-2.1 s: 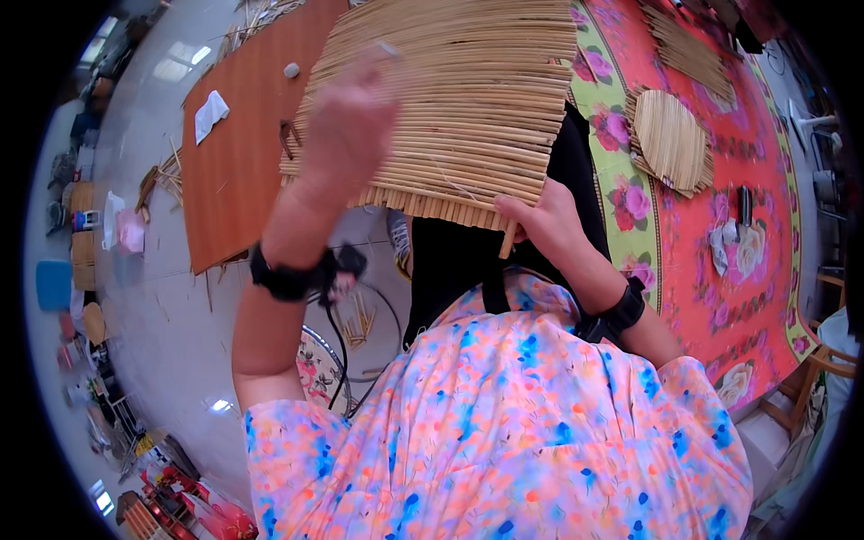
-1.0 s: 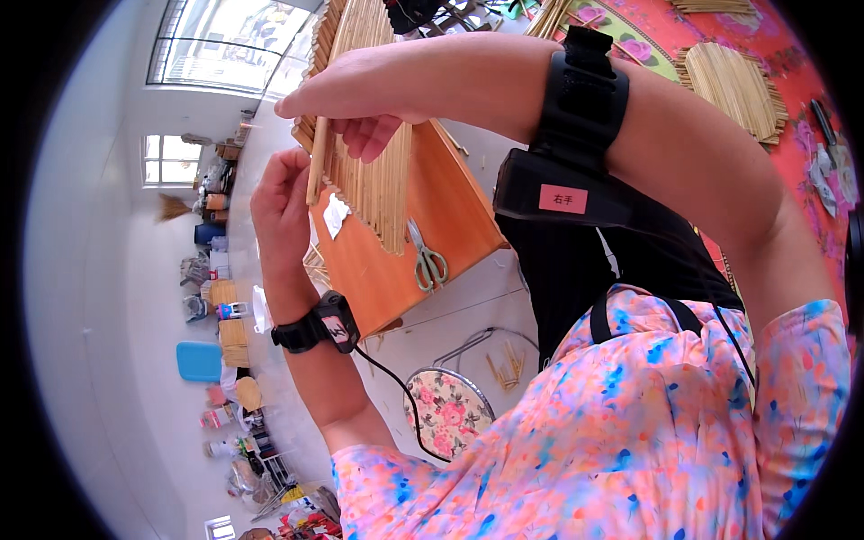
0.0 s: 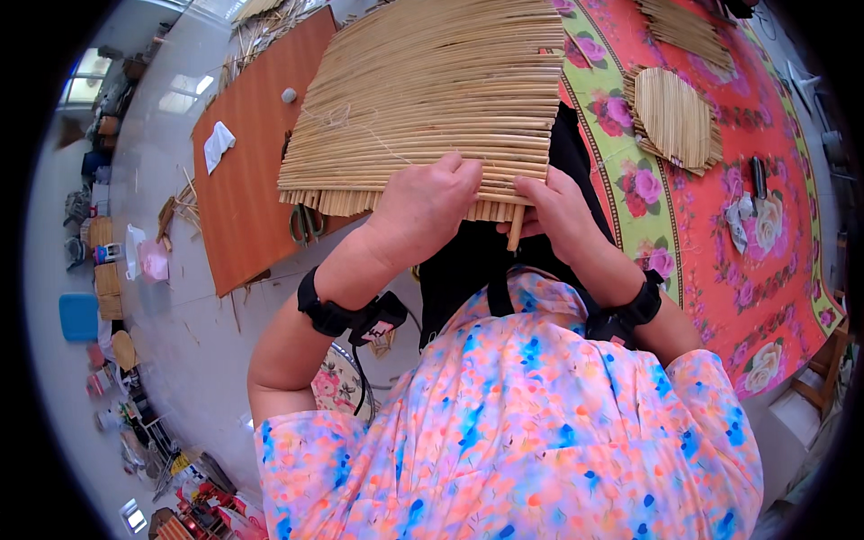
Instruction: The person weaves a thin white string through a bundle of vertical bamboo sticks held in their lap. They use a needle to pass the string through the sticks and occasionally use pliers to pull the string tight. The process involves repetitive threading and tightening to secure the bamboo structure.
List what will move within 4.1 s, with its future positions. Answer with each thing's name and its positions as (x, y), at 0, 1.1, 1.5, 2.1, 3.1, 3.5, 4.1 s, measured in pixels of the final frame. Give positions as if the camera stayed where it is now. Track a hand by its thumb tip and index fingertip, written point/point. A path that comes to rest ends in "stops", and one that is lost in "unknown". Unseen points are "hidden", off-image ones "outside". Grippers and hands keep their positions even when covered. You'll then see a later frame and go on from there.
large bamboo stick panel: (432, 101) (424, 112) (424, 114) (256, 7) (197, 46) (196, 46) (425, 79)
thin white string: (378, 138) (358, 139) stops
left hand: (470, 192)/(464, 186) (465, 196)/(462, 196) (449, 216)/(448, 162) (217, 104)/(201, 89) (122, 101)/(122, 96) (143, 99)/(137, 94) (471, 174)/(452, 135)
right hand: (510, 174)/(503, 173) (489, 205)/(498, 185) (489, 200)/(493, 180) (330, 140)/(323, 131) (393, 166)/(396, 178) (398, 165)/(401, 176) (519, 116)/(489, 128)

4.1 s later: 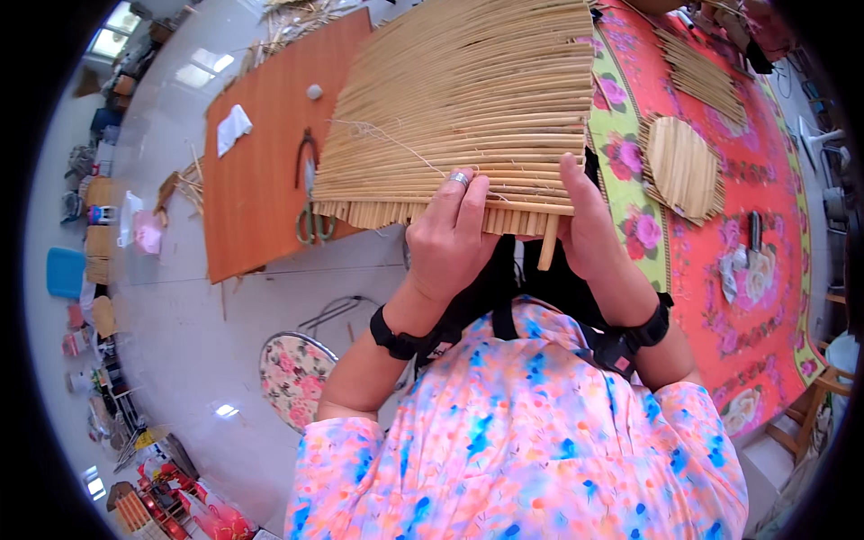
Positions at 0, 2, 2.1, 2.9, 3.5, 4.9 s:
large bamboo stick panel: (466, 108) (476, 134) (473, 135) (454, 124) (453, 117) (460, 118)
thin white string: (398, 144) (412, 164) (409, 166) (412, 182) (413, 183) (390, 119)
left hand: (493, 208)/(483, 169) (504, 250)/(503, 249) (508, 251)/(508, 253) (342, 125)/(341, 118) (323, 112)/(324, 113) (330, 83)/(342, 72)
right hand: (553, 162)/(519, 167) (535, 228)/(537, 206) (534, 228)/(536, 206) (550, 236)/(553, 217) (558, 247)/(562, 225) (540, 170)/(513, 135)

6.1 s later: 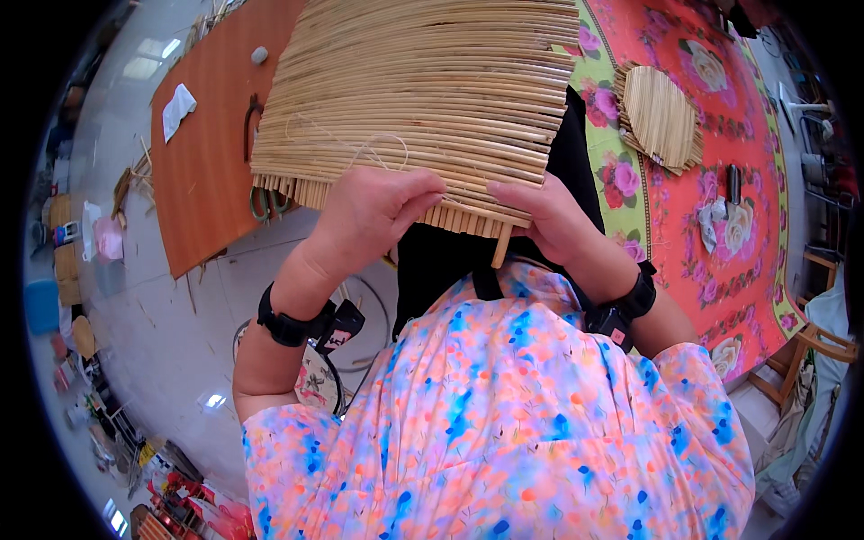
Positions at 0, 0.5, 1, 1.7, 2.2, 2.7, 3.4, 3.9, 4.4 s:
large bamboo stick panel: (425, 94) (435, 90) (485, 34) (606, 12) (523, 43) (488, 6) outside stops
thin white string: (365, 146) (375, 136) (392, 106) (270, 219) (287, 180) (300, 154) (538, 52) stops
thin metal needle: (452, 194) (478, 185) hidden hidden hidden hidden (543, 35) (551, 29) (549, 26)
left hand: (432, 195)/(435, 185) (436, 196)/(453, 183) (252, 46)/outside unknown
right hand: (492, 182)/(478, 168) (524, 175)/(514, 144) (631, 130)/(618, 98) (699, 82)/(689, 49) (610, 22)/(600, 15) outside (563, 72)/(587, 46) (557, 71)/(579, 44) (557, 72)/(582, 38)

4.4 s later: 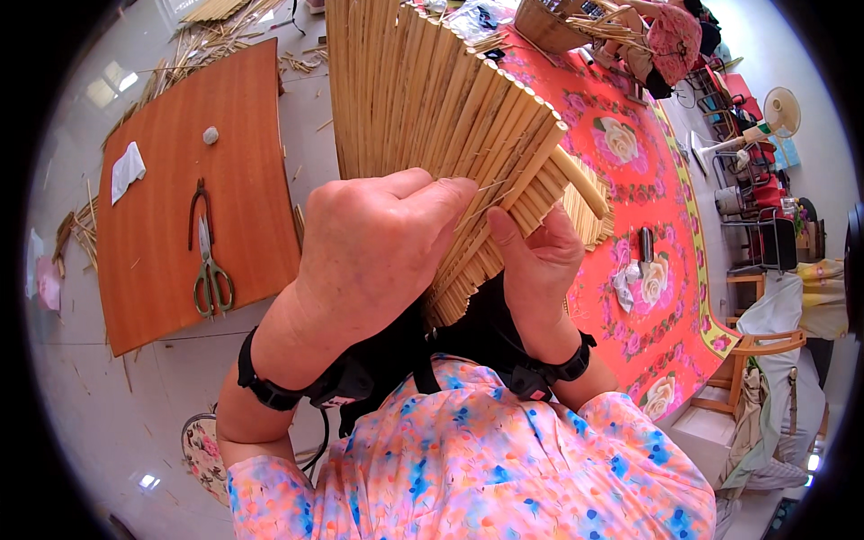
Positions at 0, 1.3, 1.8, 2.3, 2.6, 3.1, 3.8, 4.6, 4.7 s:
large bamboo stick panel: (429, 135) (445, 138) (453, 134) (445, 137) (442, 138) (443, 130) (422, 145) stops
thin white string: (475, 213) hidden hidden hidden hidden hidden (453, 242) (450, 232) (451, 231)
thin metal needle: (490, 185) hidden hidden hidden hidden hidden (461, 200) stops
left hand: (439, 206)/(460, 188) (300, 245)/(303, 229) (314, 238)/(322, 224) (308, 245)/(286, 203) (303, 247)/(287, 210) (338, 225)/(357, 203) (410, 223)/(431, 200) stops
right hand: (489, 213)/(512, 178) (431, 285)/(454, 187) (445, 292)/(467, 186) (443, 303)/(459, 197) (438, 301)/(453, 194) (419, 273)/(455, 172) (462, 227)/(481, 191) (483, 224)/(496, 185) (483, 224)/(495, 185)

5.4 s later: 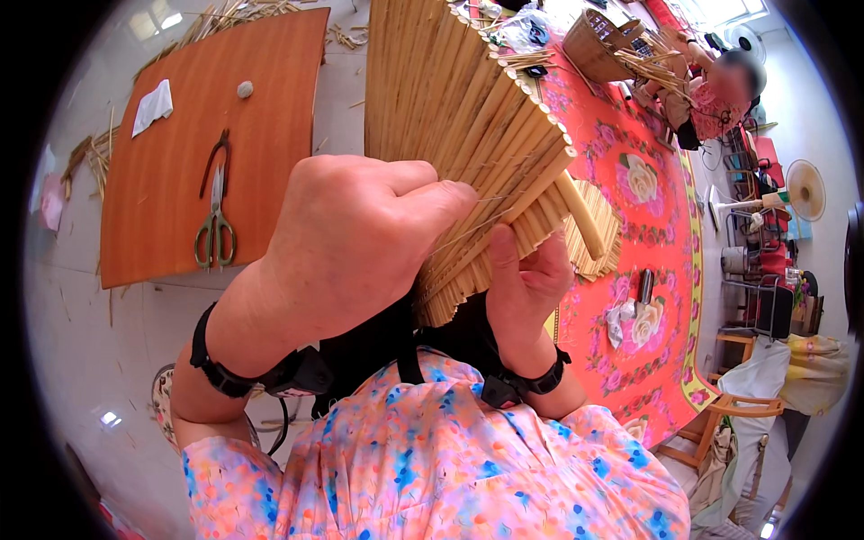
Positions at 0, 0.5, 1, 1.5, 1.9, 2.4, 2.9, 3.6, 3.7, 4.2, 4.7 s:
large bamboo stick panel: (452, 135) (455, 129) (462, 126) (475, 129) (467, 128) (471, 134) (462, 129) (453, 132) (449, 130) (456, 144) (449, 140)
thin white string: (470, 229) (478, 231) (425, 232) hidden hidden hidden hidden (460, 215) (459, 219) (452, 236) (474, 228)
thin metal needle: (489, 198) (495, 200) (437, 201) (430, 205) (425, 208) (419, 212) (457, 205) (430, 229) (427, 232) (407, 250) (483, 203)
left hand: (437, 209)/(454, 194) (439, 207)/(459, 192) (397, 209)/(414, 201) (383, 208)/(390, 201) (401, 220)/(365, 185) (403, 237)/(371, 194) (415, 223)/(435, 201) (443, 220)/(421, 192) (443, 220)/(424, 199) (338, 252)/(318, 247) (426, 231)/(448, 205)
right hand: (495, 233)/(513, 199) (492, 240)/(511, 197) (446, 250)/(488, 178) (437, 253)/(487, 177) (423, 265)/(475, 183) (436, 262)/(489, 181) (453, 240)/(491, 207) (474, 226)/(504, 209) (475, 227)/(504, 211) (495, 227)/(528, 208) (502, 225)/(534, 213)

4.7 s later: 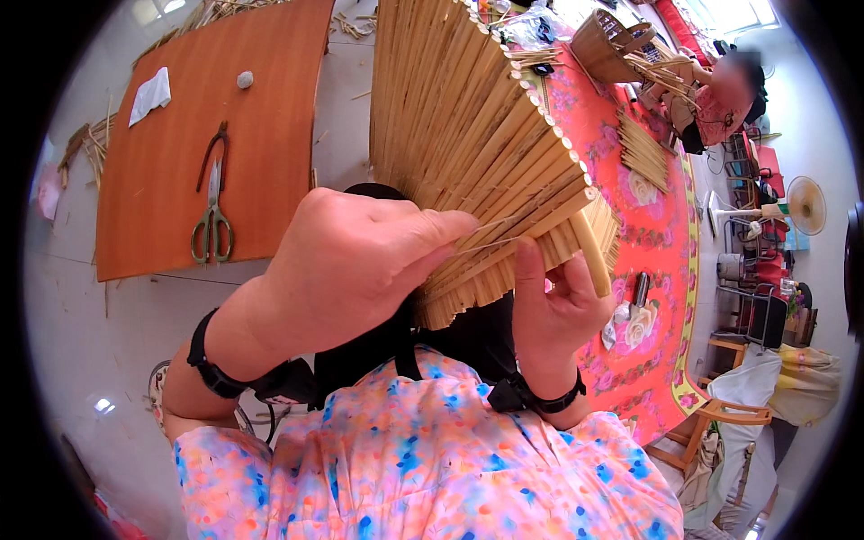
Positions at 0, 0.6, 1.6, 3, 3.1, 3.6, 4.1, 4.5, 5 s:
large bamboo stick panel: (459, 148) (460, 147) (475, 151) (505, 142) (507, 142) (506, 143) (506, 143) (503, 143) (482, 136)
thin metal needle: (494, 221) (494, 229) (485, 226) hidden hidden hidden hidden (463, 224) hidden
left hand: (435, 247)/(458, 221) (443, 243)/(463, 228) (441, 239)/(464, 224) (376, 237)/(381, 238) (370, 243)/(379, 241) (383, 232)/(386, 232) (421, 250)/(394, 200) (430, 241)/(453, 214) (402, 243)/(408, 240)
right hand: (510, 239)/(542, 227) (511, 235)/(537, 238) (489, 239)/(524, 218) (463, 291)/(506, 203) (466, 293)/(509, 204) (466, 295)/(508, 203) (464, 293)/(510, 205) (462, 276)/(516, 230) (480, 255)/(517, 231)

